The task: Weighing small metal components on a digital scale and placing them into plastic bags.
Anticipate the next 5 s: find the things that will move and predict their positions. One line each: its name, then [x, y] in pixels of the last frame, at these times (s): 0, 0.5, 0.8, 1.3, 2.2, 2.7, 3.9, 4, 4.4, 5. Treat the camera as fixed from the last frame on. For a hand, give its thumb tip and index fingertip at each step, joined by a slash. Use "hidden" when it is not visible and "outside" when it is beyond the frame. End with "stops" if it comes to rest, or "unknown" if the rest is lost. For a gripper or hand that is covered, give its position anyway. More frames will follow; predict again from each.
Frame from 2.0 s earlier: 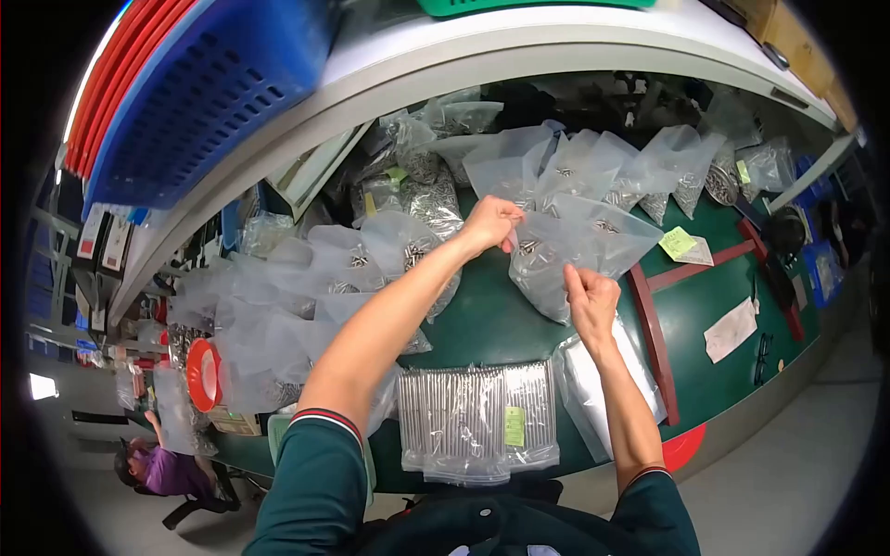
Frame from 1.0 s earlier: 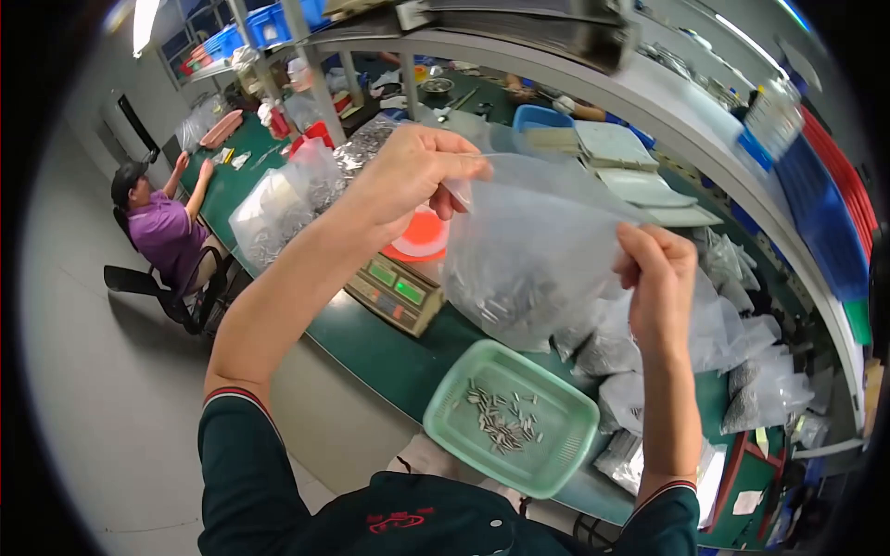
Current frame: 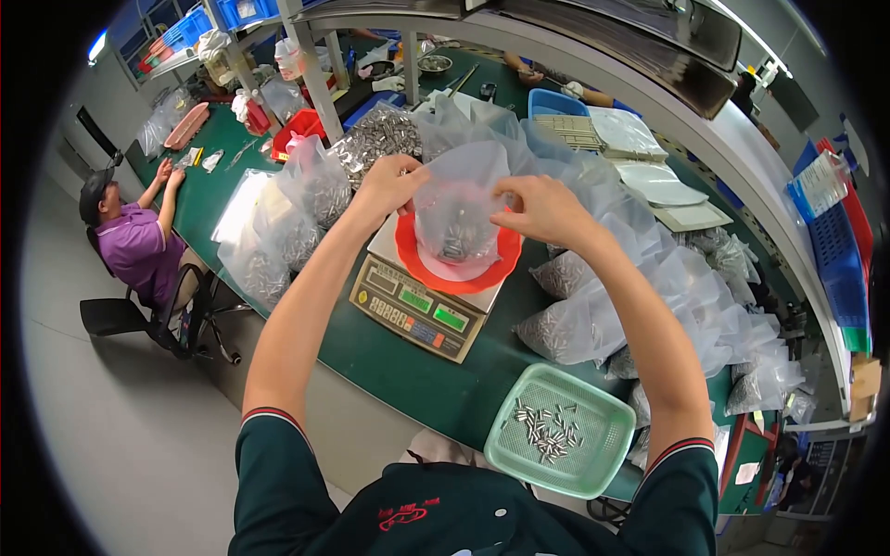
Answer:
clear plastic bag of metal pins: [458, 213] [461, 217] [461, 217] [461, 217] [461, 217] [478, 188] [445, 204] [447, 203] [472, 201] [460, 214]
light green plastic basket: [560, 431] [560, 431] [560, 431] [556, 430] [559, 464] [537, 282] [376, 128] [374, 127] [369, 140] [524, 506]
left hand: [426, 173]/[422, 181] [367, 260]/[351, 241] [365, 369]/[357, 360] [406, 392]/[397, 387] [394, 229]/[394, 218] [449, 243]/[455, 206] [441, 242]/[473, 241] [443, 243]/[475, 242] [440, 240]/[463, 239] [343, 253]/[350, 233]
right hand: [493, 215]/[502, 203] [619, 373]/[628, 346] [617, 476]/[620, 469] [609, 460]/[606, 459] [619, 547]/[623, 517] [754, 503]/[755, 444] [376, 92]/outside [369, 107]/outside [388, 140]/outside outside

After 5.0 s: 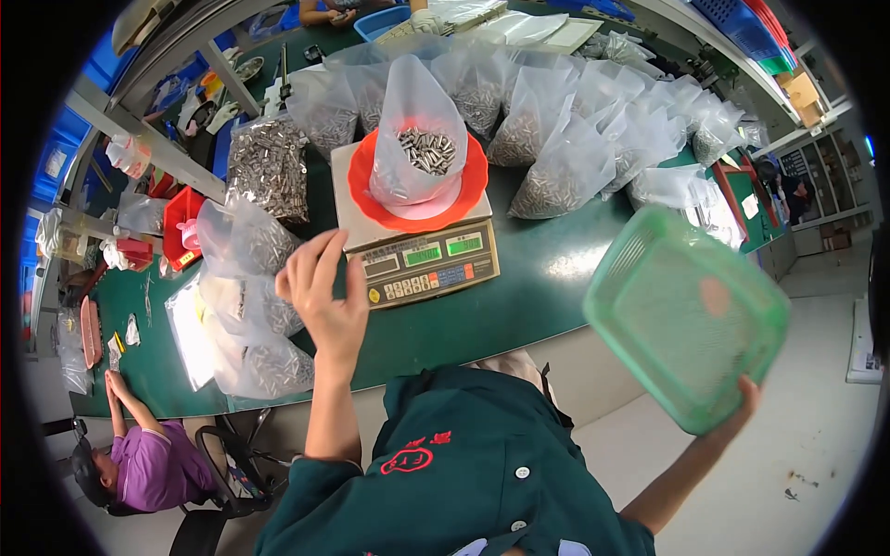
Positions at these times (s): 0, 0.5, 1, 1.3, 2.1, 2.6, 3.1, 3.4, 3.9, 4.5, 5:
light green plastic basket: [686, 320] [606, 314] [605, 280] stops
handful of small metal pins: hidden hidden hidden hidden hidden hidden [670, 195] [706, 194] [450, 101] hidden hidden
left hand: [351, 261]/[346, 235] [341, 297]/[334, 276] [417, 301]/[409, 279] [525, 283]/[522, 260] [530, 341]/[515, 336] [529, 329]/[516, 321] [525, 334]/[514, 325] [516, 330]/[506, 322] [471, 357]/[460, 350] [449, 363]/[439, 357] [489, 342]/[479, 338]
right hand: [743, 381]/[750, 356] [669, 340]/[657, 330] [656, 291]/[650, 284] [712, 229]/[710, 215] [618, 196]/[622, 189] [645, 180]/[639, 183] [664, 176]/[664, 181] [705, 174]/[705, 184] [427, 79]/[426, 95] [487, 29]/[447, 48] [683, 177]/[676, 179]

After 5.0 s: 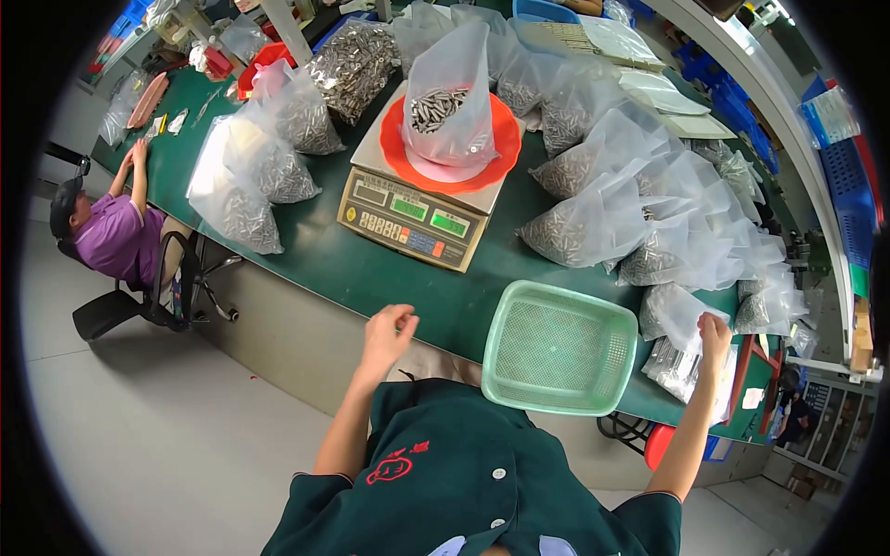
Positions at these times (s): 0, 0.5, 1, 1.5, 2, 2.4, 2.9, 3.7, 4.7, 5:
handful of small metal pins: hidden hidden hidden hidden hidden [697, 336] [688, 298] hidden hidden hidden
left hand: [412, 320]/[407, 311] [483, 349]/[469, 348] [484, 328]/[472, 330] [482, 333]/[471, 328] [460, 333]/[455, 326] [453, 330]/[450, 325] [423, 287]/[422, 284] [416, 61]/[412, 60] [373, 75]/[363, 83] [378, 75]/[367, 82]
right hand: [706, 317]/[699, 316] [703, 330]/[699, 321] [646, 301]/[657, 297] [661, 296]/[663, 295] [671, 304]/[671, 296] [703, 320]/[696, 321] [684, 258]/[662, 263] [428, 50]/[439, 50] [502, 26]/[508, 32] [506, 26]/[512, 33]

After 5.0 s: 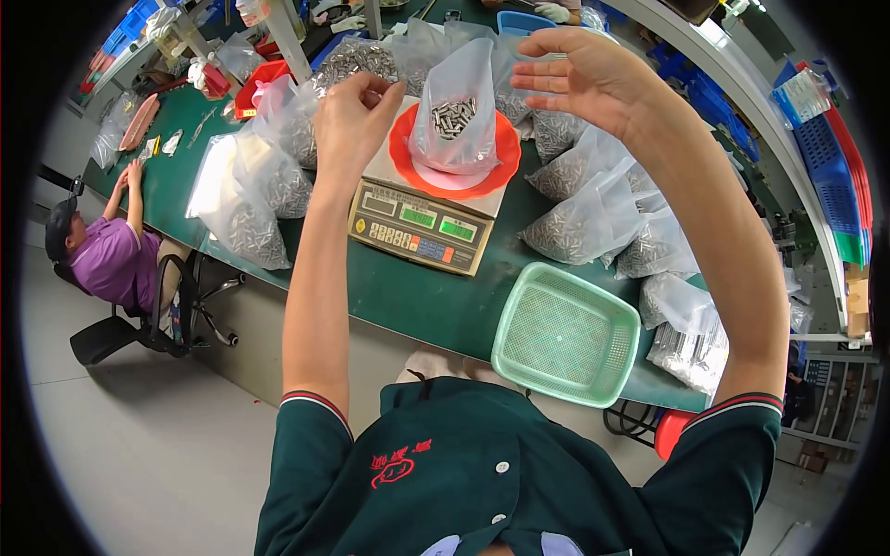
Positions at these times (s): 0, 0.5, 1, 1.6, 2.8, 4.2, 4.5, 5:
handful of small metal pins: hidden hidden hidden [500, 90] [597, 361] [590, 353] [592, 363] [592, 372]
left hand: [396, 89]/[383, 97] [400, 127]/[400, 141] [427, 135]/[475, 153] [379, 221]/[408, 226] [397, 293]/[413, 299] [505, 274]/[536, 265] [475, 132]/[487, 140] [460, 83]/[456, 74]
right hand: [519, 45]/[519, 51] [455, 89]/[452, 93] [448, 135]/[456, 128] [490, 82]/[493, 92] [600, 339]/[589, 348] [588, 326]/[574, 328] [592, 338]/[581, 336] [594, 345]/[582, 345]

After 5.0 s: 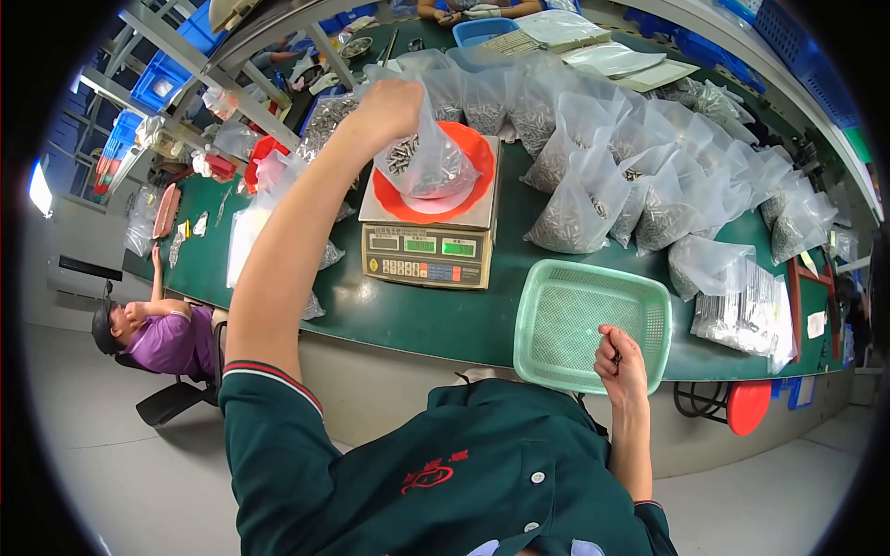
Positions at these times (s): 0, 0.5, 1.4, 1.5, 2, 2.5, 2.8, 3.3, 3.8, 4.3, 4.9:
clear plastic bag of metal pins: [426, 153] [426, 153] [426, 153] [426, 153] [426, 153] [426, 153] [425, 157] [428, 156] [395, 138] [681, 219] [822, 233]
handful of small metal pins: [616, 359] [597, 364] [584, 342] [582, 340] [576, 330] stops
left hand: [402, 117]/[398, 110] [537, 333]/[543, 342] [547, 327]/[564, 352] [546, 332]/[559, 348] [386, 125]/[393, 108] [388, 125]/[362, 129] [380, 129]/[365, 138] [382, 132]/[384, 142] [332, 111]/[336, 120] [570, 163]/[504, 113] [824, 210]/[821, 227]
right hand: [613, 330]/[601, 333] [595, 337]/[587, 333] [558, 343]/[546, 335] [559, 339]/[547, 333] [567, 329]/[570, 320] [432, 157]/[464, 161] [405, 136]/[439, 129] [439, 145]/[449, 160] [428, 103]/[435, 139] [780, 151]/[770, 201] [842, 224]/[839, 248]

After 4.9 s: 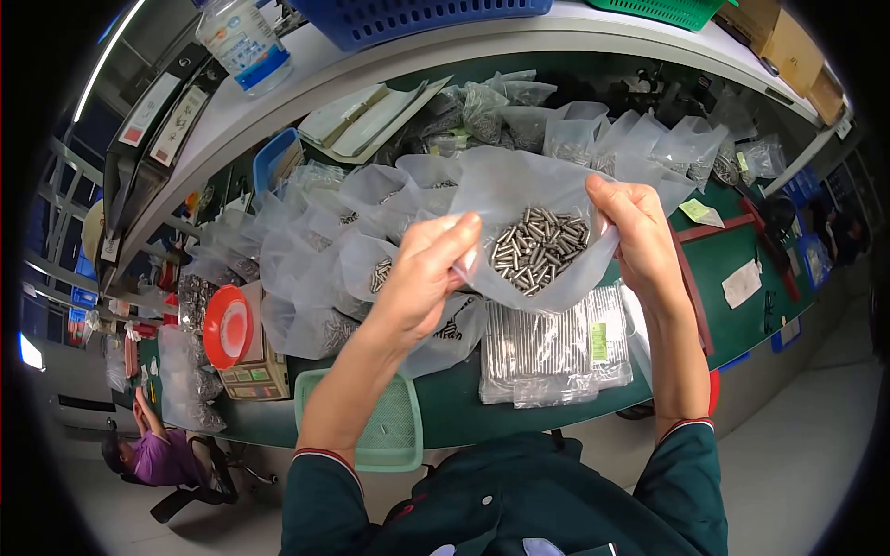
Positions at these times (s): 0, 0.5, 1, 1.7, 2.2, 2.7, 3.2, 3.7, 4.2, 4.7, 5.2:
clear plastic bag of metal pins: [535, 234] [523, 252] [519, 244] [519, 244] [519, 244] [519, 244] [519, 244] hidden hidden hidden hidden
clear plastic bag of metal pins: [661, 181] [661, 181] [661, 181] [646, 200] [643, 196] [660, 193] [450, 296] [161, 364] [172, 334] stops
left hand: [468, 214]/[464, 251] [499, 247]/[498, 271] [494, 225]/[491, 257] [645, 172]/[643, 207] [651, 224]/[651, 229] [651, 198]/[639, 210] [391, 309]/[371, 354] [138, 347]/[143, 368] [166, 326]/[165, 343] [174, 327]/[171, 340] [170, 317]/[178, 337]
right hand: [588, 182]/[602, 231] [534, 227]/[549, 244] [589, 226]/[595, 244] [635, 176]/[644, 171] [644, 181]/[653, 183] [687, 176]/[695, 195] [563, 177]/[588, 219] [171, 295]/[181, 313] [184, 296]/[191, 310] [183, 314]/[204, 320] [168, 321]/[197, 321]

